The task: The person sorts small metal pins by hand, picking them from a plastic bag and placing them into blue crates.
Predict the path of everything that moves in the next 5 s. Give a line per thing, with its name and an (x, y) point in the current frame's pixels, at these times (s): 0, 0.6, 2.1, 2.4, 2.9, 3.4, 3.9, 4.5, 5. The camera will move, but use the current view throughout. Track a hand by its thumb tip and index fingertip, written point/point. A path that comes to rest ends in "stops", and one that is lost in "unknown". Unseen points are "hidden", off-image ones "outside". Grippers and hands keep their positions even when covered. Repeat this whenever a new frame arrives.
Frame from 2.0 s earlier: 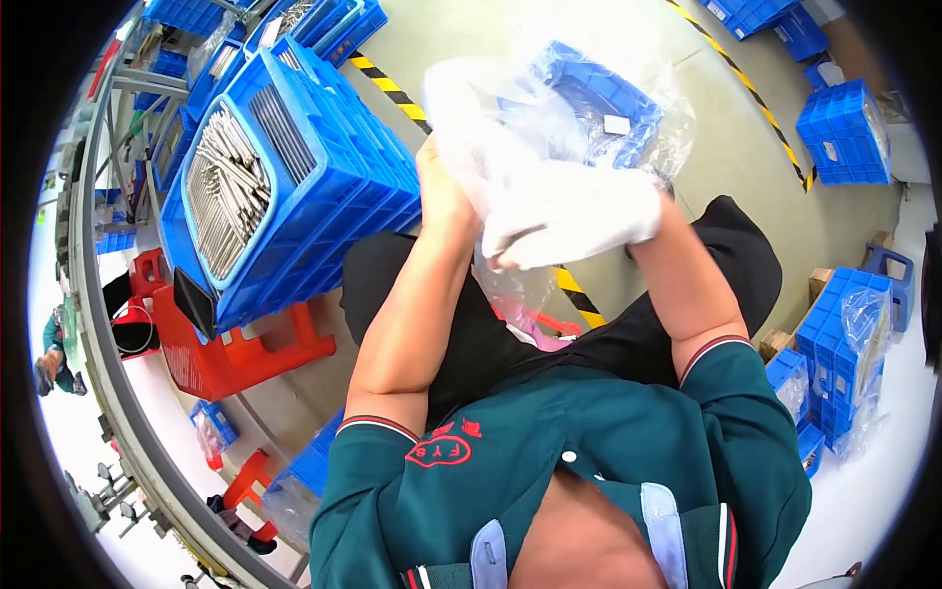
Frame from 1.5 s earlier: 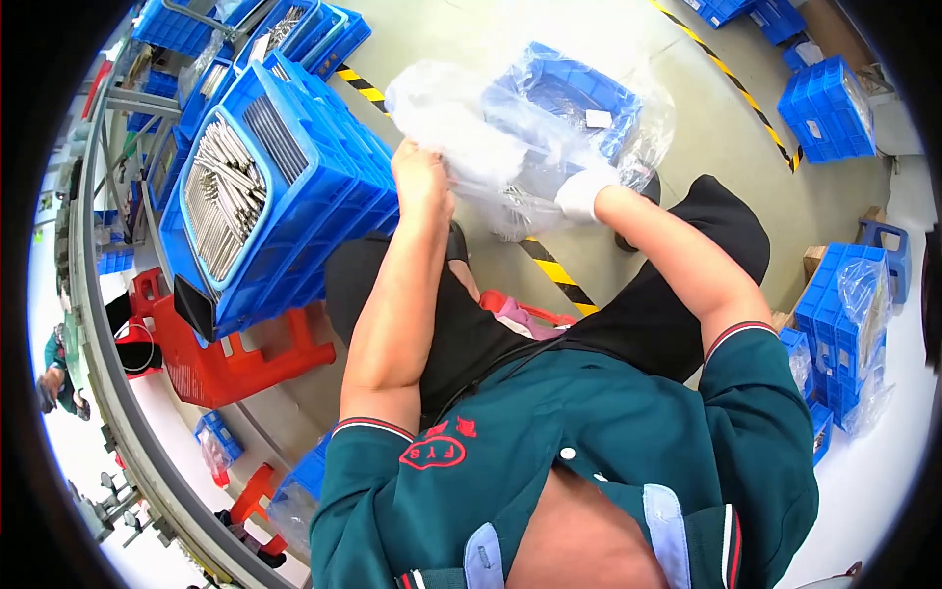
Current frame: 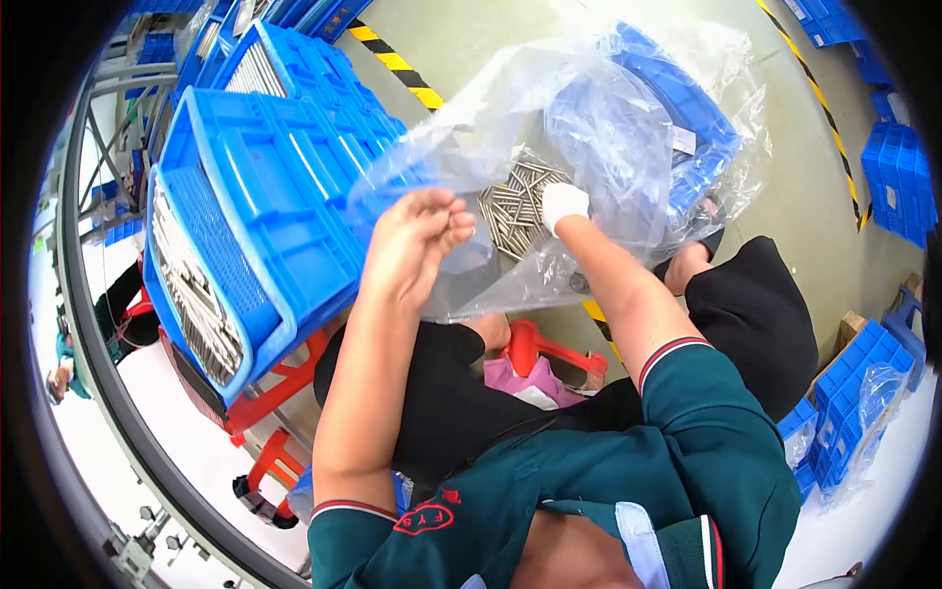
handful of metal pins: hidden hidden (597, 260) (612, 260) (640, 272) (628, 289) (635, 271) (604, 274) (605, 257)
left hand: (446, 206)/(451, 193) (430, 229)/(441, 212) (542, 243)/(537, 210) (535, 243)/(529, 211) (586, 272)/(592, 263) (579, 271)/(581, 270) (597, 276)/(594, 266) (547, 254)/(550, 248) (583, 235)/(579, 230)
right hand: (552, 199)/(553, 201) (547, 195)/(550, 187) (603, 275)/(611, 276) (610, 270)/(619, 269) (652, 274)/(655, 274) (629, 288)/(640, 294) (636, 266)/(642, 276) (622, 277)/(627, 267) (620, 275)/(631, 257)

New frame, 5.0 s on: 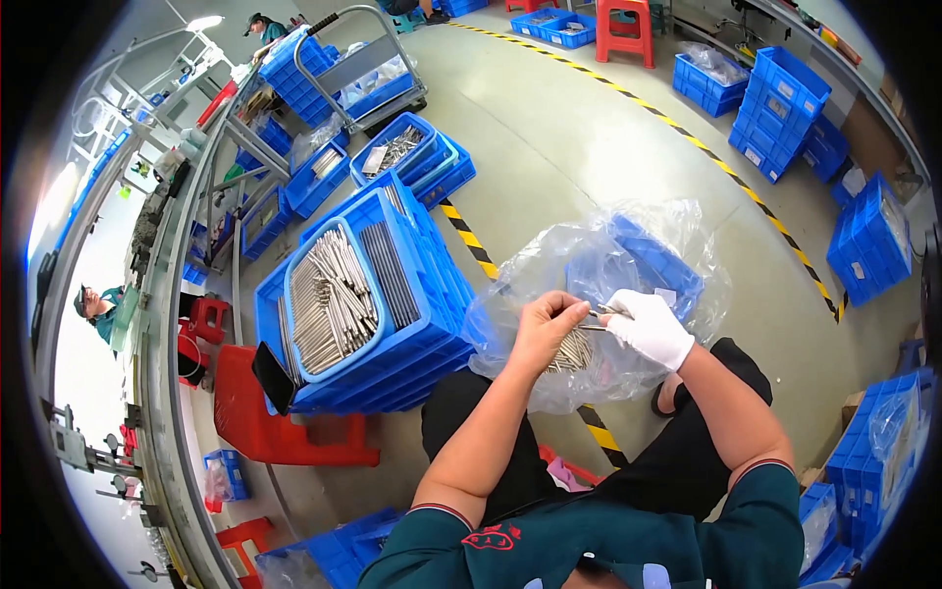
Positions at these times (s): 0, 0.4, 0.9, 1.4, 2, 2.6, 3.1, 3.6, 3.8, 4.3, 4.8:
handful of metal pins: (598, 318) (596, 318) (595, 324) (590, 323) (591, 328) (583, 317) (588, 313) (595, 317) (577, 319) (598, 315) (574, 317)
left hand: (585, 305)/(584, 309) (586, 315)/(582, 316) (580, 322)/(577, 322) (575, 323)/(578, 322) (572, 323)/(569, 326) (565, 307)/(570, 316) (570, 311)/(567, 313) (579, 315)/(580, 314) (559, 322)/(565, 315) (497, 292)/(504, 292) (555, 314)/(554, 305)
right hand: (605, 321)/(612, 319) (604, 321)/(612, 319) (599, 332)/(607, 324) (594, 332)/(604, 329) (595, 333)/(605, 330) (591, 326)/(600, 323) (590, 323)/(596, 322) (596, 326)/(602, 325) (580, 328)/(585, 323) (601, 319)/(604, 314) (585, 322)/(592, 318)

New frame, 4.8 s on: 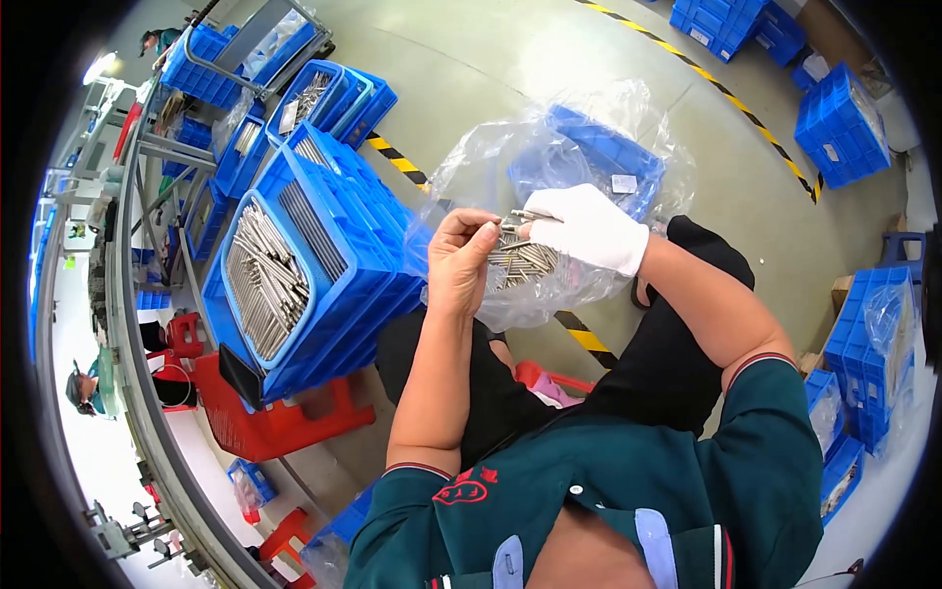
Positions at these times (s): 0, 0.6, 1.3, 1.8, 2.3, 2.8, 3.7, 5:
left hand: (494, 228)/(491, 218) (494, 229)/(495, 225) (503, 231)/(510, 232) (517, 235)/(520, 235) (493, 202)/(514, 204) (506, 228)/(516, 231) (508, 232)/(512, 233) (517, 223)/(520, 225)
right hand: (529, 231)/(539, 225) (528, 239)/(540, 234) (534, 241)/(541, 235) (538, 240)/(541, 233) (538, 217)/(543, 211) (519, 239)/(530, 237) (524, 253)/(533, 251) (534, 236)/(543, 237)

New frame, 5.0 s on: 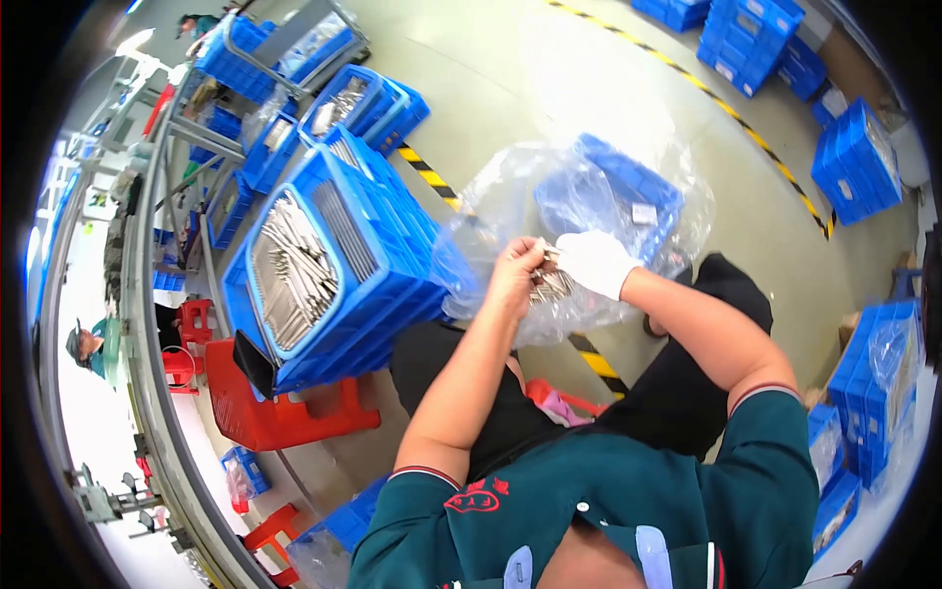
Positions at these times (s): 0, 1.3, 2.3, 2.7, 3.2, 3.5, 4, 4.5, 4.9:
handful of metal pins: (551, 252) (568, 269) (548, 264) (532, 286) (543, 289) (568, 299) (604, 324) (629, 342) (613, 300)
left hand: (541, 244)/(543, 246) (559, 259)/(554, 264) (325, 264)/(279, 261) (320, 279)/(287, 275) (532, 284)/(539, 279) (554, 297)/(557, 287) (605, 330)/(600, 315) (627, 354)/(625, 334) (615, 308)/(613, 292)
right hand: (556, 258)/(565, 259) (571, 270)/(569, 265) (551, 261)/(551, 261) (541, 281)/(539, 281) (551, 294)/(551, 292) (578, 307)/(579, 303) (616, 334)/(622, 328) (659, 343)/(662, 339) (635, 309)/(642, 306)

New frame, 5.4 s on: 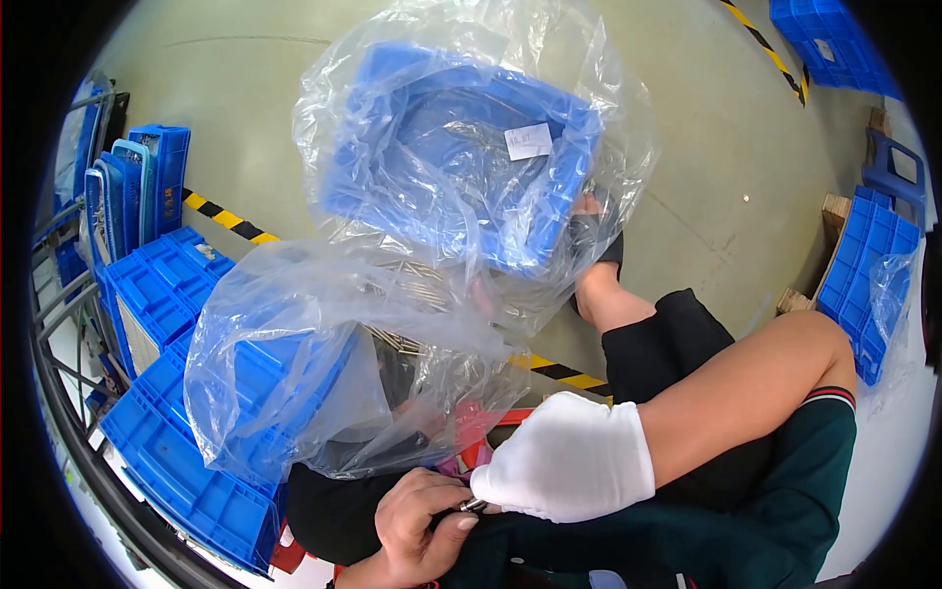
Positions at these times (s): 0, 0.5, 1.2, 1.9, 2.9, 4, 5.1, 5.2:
handful of metal pins: (474, 504) (472, 493) (481, 485) (621, 460) (654, 535) (452, 538) hidden hidden
small white paper label: (528, 141) (528, 141) (528, 141) (524, 140) (338, 424) outside outside outside
left hand: (475, 513)/(466, 492) (474, 502)/(464, 485) (482, 507)/(464, 470) (512, 152)/(487, 119) (363, 407)/(388, 388) outside outside outside
right hand: (508, 497)/(521, 483) (516, 482)/(514, 467) (514, 477)/(525, 461) (653, 445)/(656, 418) (672, 539)/(665, 517) (431, 562)/(456, 520) unknown

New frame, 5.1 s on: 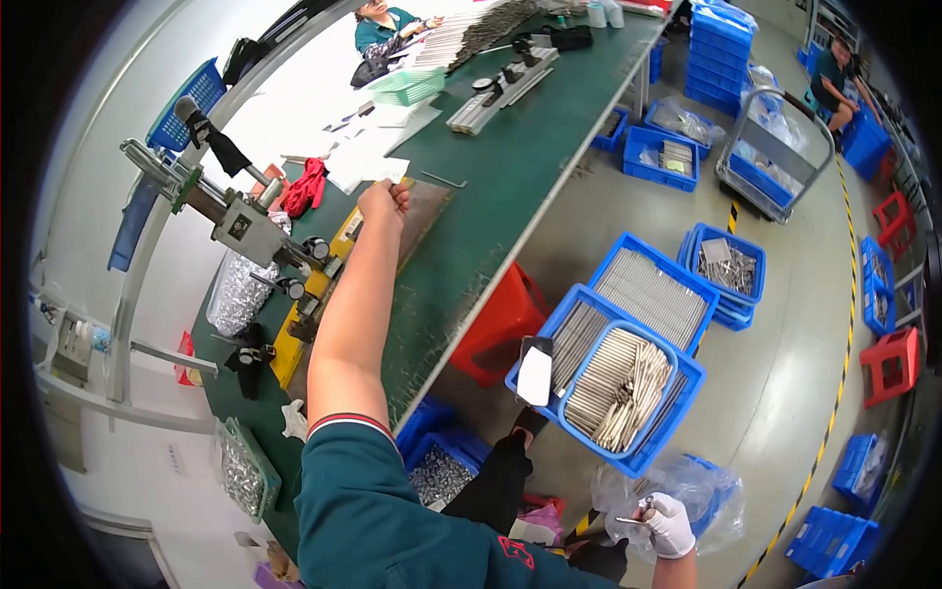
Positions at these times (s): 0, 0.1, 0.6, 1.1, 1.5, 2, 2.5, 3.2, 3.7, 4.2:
handful of metal pins: (637, 512) (624, 499) (568, 413) (481, 239) (473, 247) (485, 254) (485, 255) (479, 247) (486, 210) (484, 251)
small white paper label: (387, 172) (381, 155) (371, 125) (361, 113) (355, 101) (363, 92) (365, 90) (380, 32) hidden hidden
left hand: (386, 178)/(392, 179) (384, 163)/(391, 165) (378, 132)/(383, 134) (368, 119)/(371, 121) (359, 108)/(363, 108) (364, 97)/(367, 97) (362, 98)/(367, 96) (379, 90)/(381, 90) (432, 96)/(440, 97) (481, 232)/(485, 239)
right hand: (645, 510)/(639, 511) (633, 497)/(628, 501) (573, 398)/(574, 421) (486, 235)/(484, 240) (479, 246)/(482, 246) (489, 252)/(493, 252) (486, 255)/(490, 254) (482, 245)/(487, 245) (493, 210)/(491, 216) (484, 251)/(488, 260)

